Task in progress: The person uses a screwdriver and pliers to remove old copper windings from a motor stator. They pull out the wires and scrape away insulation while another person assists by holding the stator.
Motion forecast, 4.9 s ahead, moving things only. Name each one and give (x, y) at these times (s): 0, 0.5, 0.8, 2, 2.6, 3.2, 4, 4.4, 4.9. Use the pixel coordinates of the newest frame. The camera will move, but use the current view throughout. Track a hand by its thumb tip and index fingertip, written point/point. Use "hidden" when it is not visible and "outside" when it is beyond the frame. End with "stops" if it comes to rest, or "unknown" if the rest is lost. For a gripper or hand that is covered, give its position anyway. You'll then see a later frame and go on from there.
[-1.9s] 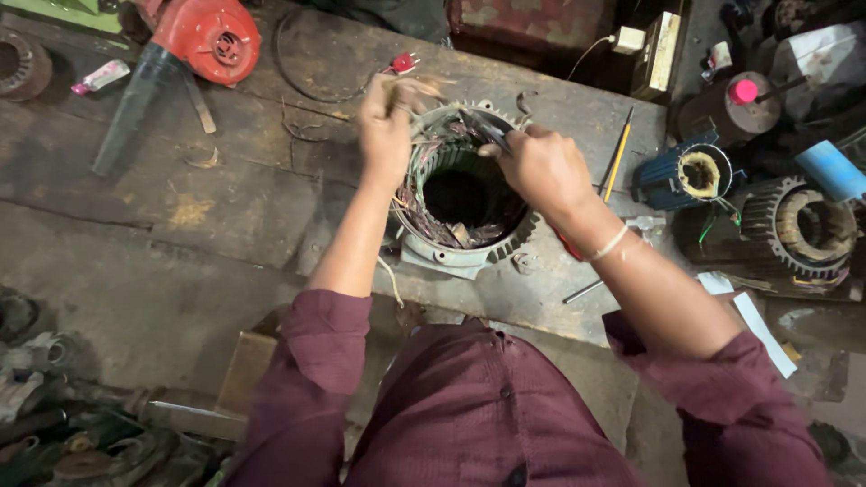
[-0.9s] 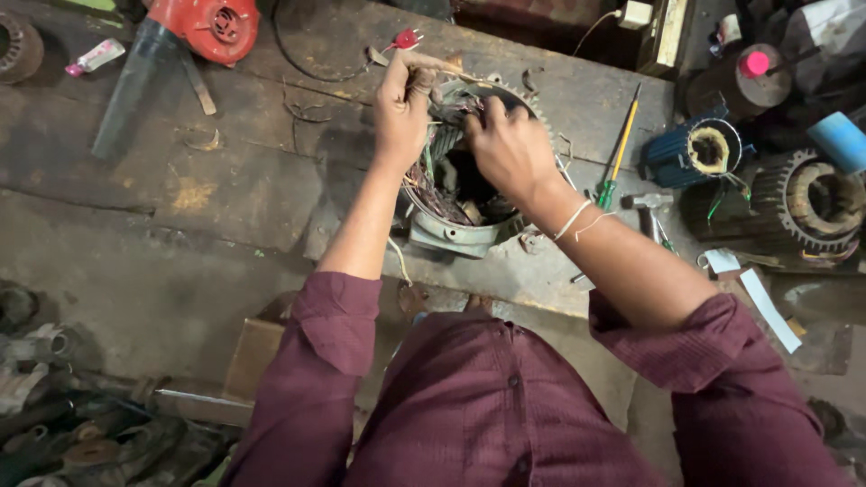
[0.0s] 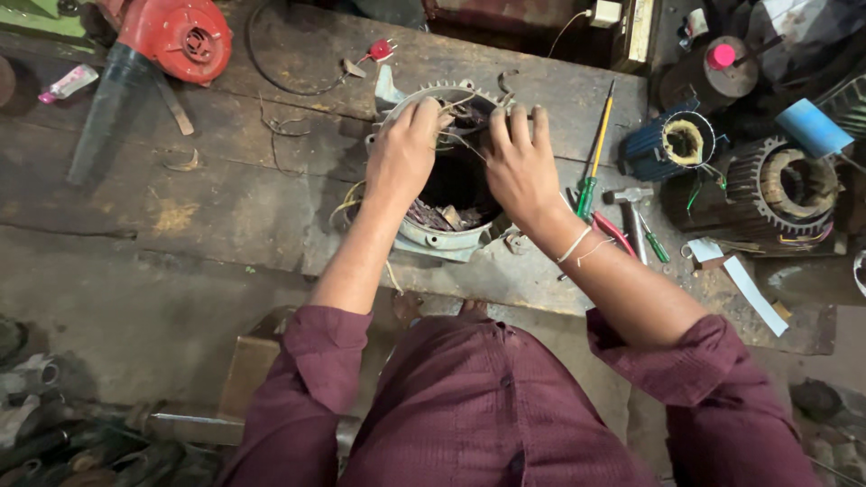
dark-handled cutting pliers: (474, 131) (469, 136) (468, 133) (438, 133) (431, 145) (427, 143) (480, 161) (432, 158) (432, 163)
bunch of old yellowish lead wires: (444, 115) (437, 113) (438, 112) (373, 93) (378, 102) (377, 110) (347, 146) (340, 121) (350, 118)
left hand: (438, 118)/(429, 115) (432, 104)/(418, 109) (434, 105)/(420, 110) (361, 67)/(378, 79) (370, 73)/(384, 86) (368, 84)/(384, 94) (317, 135)/(333, 144) (321, 102)/(339, 111) (336, 99)/(355, 110)
right hand: (489, 157)/(494, 128) (487, 163)/(496, 135) (482, 158)/(492, 135) (459, 156)/(467, 128) (457, 160)/(459, 151) (448, 152)/(451, 136) (489, 176)/(495, 169) (466, 160)/(437, 120) (467, 169)/(449, 126)

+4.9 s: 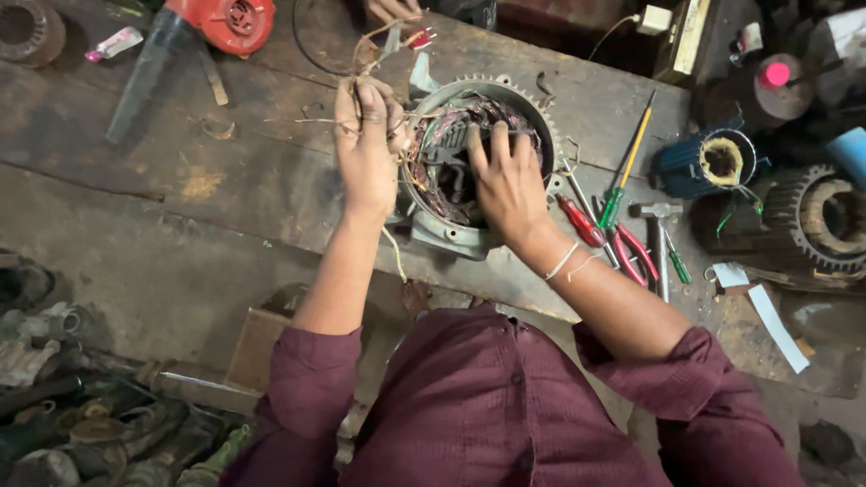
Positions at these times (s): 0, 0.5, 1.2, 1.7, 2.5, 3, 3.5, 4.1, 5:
dark-handled cutting pliers: (455, 160) (455, 158) (437, 164) (447, 180) (460, 190) (479, 196) (453, 182) (593, 213) (619, 315)
bunch of old yellowish lead wires: (376, 108) (369, 108) (360, 166) (394, 172) (394, 164) (400, 175) (394, 159) (176, 140) (301, 93)
left hand: (364, 88)/(382, 101) (360, 90)/(376, 102) (350, 142)/(350, 136) (385, 156)/(379, 153) (387, 169)/(376, 163) (393, 168)/(385, 171) (392, 147)/(380, 150) (134, 125)/(118, 119) (294, 48)/(263, 3)
right hand: (489, 170)/(476, 124) (482, 157)/(476, 123) (469, 174)/(448, 133) (455, 186)/(467, 175) (491, 196)/(477, 167) (508, 198)/(505, 184) (473, 186)/(468, 164) (581, 219)/(601, 214) (604, 317)/(610, 323)

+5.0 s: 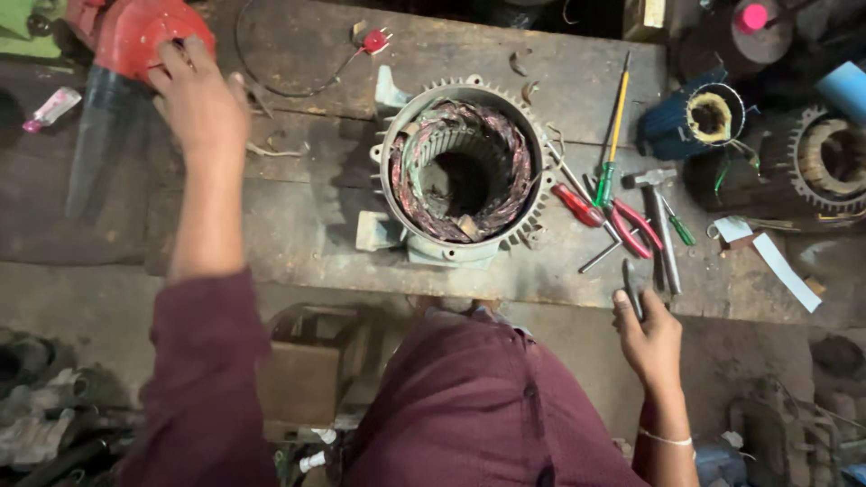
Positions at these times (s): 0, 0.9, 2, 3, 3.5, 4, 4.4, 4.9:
grey motor stator with copper windings: (461, 170) (461, 170) (461, 170) (461, 170) (455, 182) (434, 203) (425, 166) (419, 176)
dark-handled cutting pliers: (632, 291) (560, 224) (560, 225) (562, 227) (560, 239) stops
left hand: (242, 85)/(197, 43) (437, 251)/(422, 221) (447, 297)/(432, 276) (414, 180)/(405, 137) (394, 82)/(395, 87) (299, 177)/(312, 180) (429, 270)/(378, 263) (446, 284)/(401, 258)
right hand: (618, 295)/(624, 298) (569, 252)/(570, 220) (563, 258)/(563, 229) (569, 260)/(567, 230) (530, 269)/(547, 222) (527, 199)/(526, 163) (533, 133)/(532, 114) (562, 206)/(566, 193)

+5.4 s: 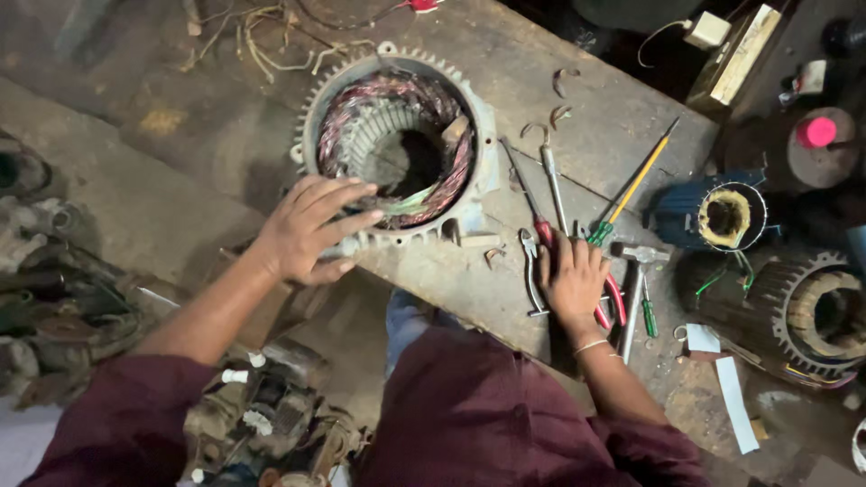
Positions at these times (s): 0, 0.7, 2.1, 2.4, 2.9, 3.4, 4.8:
grey motor stator with copper windings: (396, 149) (411, 162) (426, 165) stops
red-handled screwdriver: (534, 214) (534, 214) (534, 214) (534, 214) (528, 267) (578, 319) (383, 213)
left hand: (356, 260)/(379, 212) (429, 274)/(419, 238) (432, 268)/(448, 241) (435, 289)/(441, 264) (430, 277)/(436, 265) (425, 279)/(440, 261) (422, 281)/(422, 273)
right hand: (544, 249)/(560, 231) (576, 263)/(580, 250) (544, 276)/(553, 259) (562, 282)/(570, 268) (550, 304)/(565, 294) (615, 359)/(633, 347) (486, 300)/(481, 244)

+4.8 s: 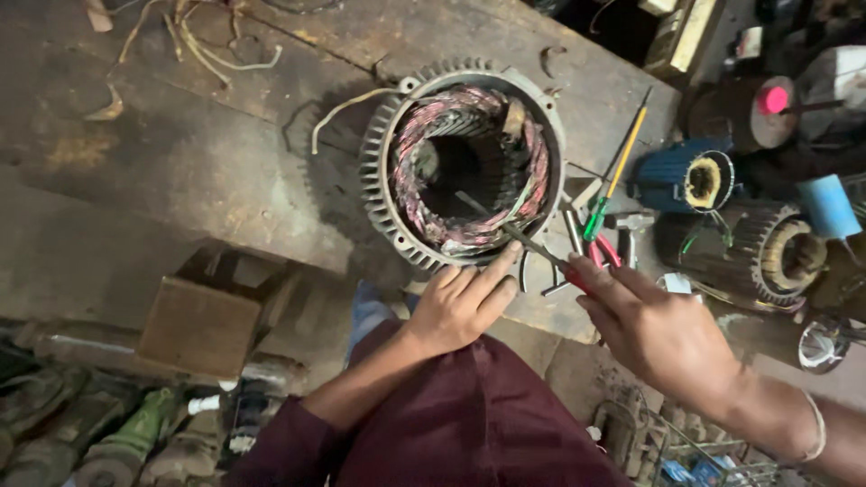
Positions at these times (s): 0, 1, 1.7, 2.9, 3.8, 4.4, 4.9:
grey motor stator with copper windings: (467, 169) (464, 165) (466, 193) (470, 188) (459, 159) stops
red-handled screwdriver: (555, 262) (534, 241) (478, 198) (562, 285) hidden hidden hidden
left hand: (497, 288)/(497, 280) (425, 132)/(407, 85) (413, 150)/(387, 106) (491, 259)/(466, 250) (450, 289)/(436, 266) (435, 330)/(421, 295) (426, 349)/(406, 312)
right hand: (583, 304)/(569, 250) (518, 179)/(583, 197) (418, 93)/(475, 112) (554, 301)/(565, 282) (551, 312)/(558, 296) (565, 301)/(566, 284) (576, 291)/(574, 275)

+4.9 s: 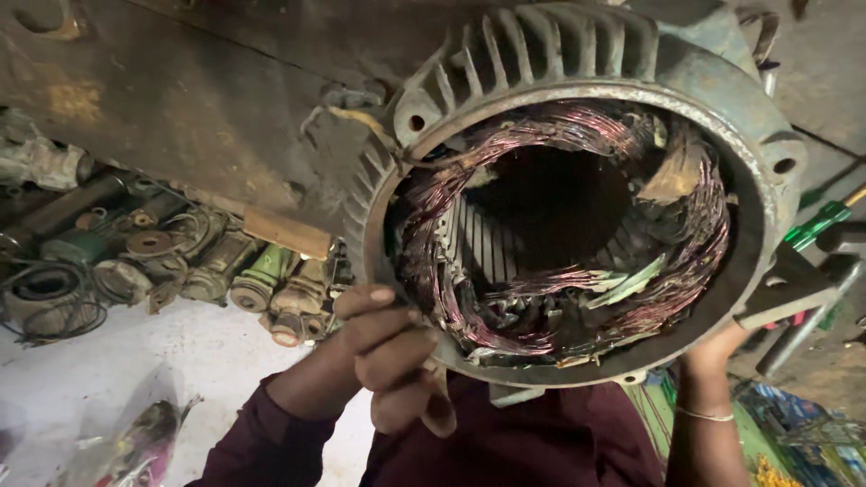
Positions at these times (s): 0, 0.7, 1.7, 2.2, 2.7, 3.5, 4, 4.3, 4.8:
grey motor stator with copper windings: (568, 219) (568, 219) (601, 190) (581, 152) (585, 100) (632, 166) (645, 199) (652, 208) (640, 232)
red-handled screwdriver: hidden (744, 232) (762, 184) (777, 195) (811, 246) (815, 213) stops
left hand: (437, 445)/(422, 382) (571, 357)/(598, 322) (654, 228)/(596, 190) (635, 180)/(582, 156) (579, 146)/(590, 108) (599, 235)/(573, 171) (605, 264)/(564, 222) (604, 285)/(568, 240) (602, 308)/(583, 249)
right hand: (727, 275)/(738, 246) (720, 239)/(743, 232) (739, 205)/(760, 188) (758, 213)/(792, 200) (785, 266)/(812, 267) (771, 227)/(835, 216) stops

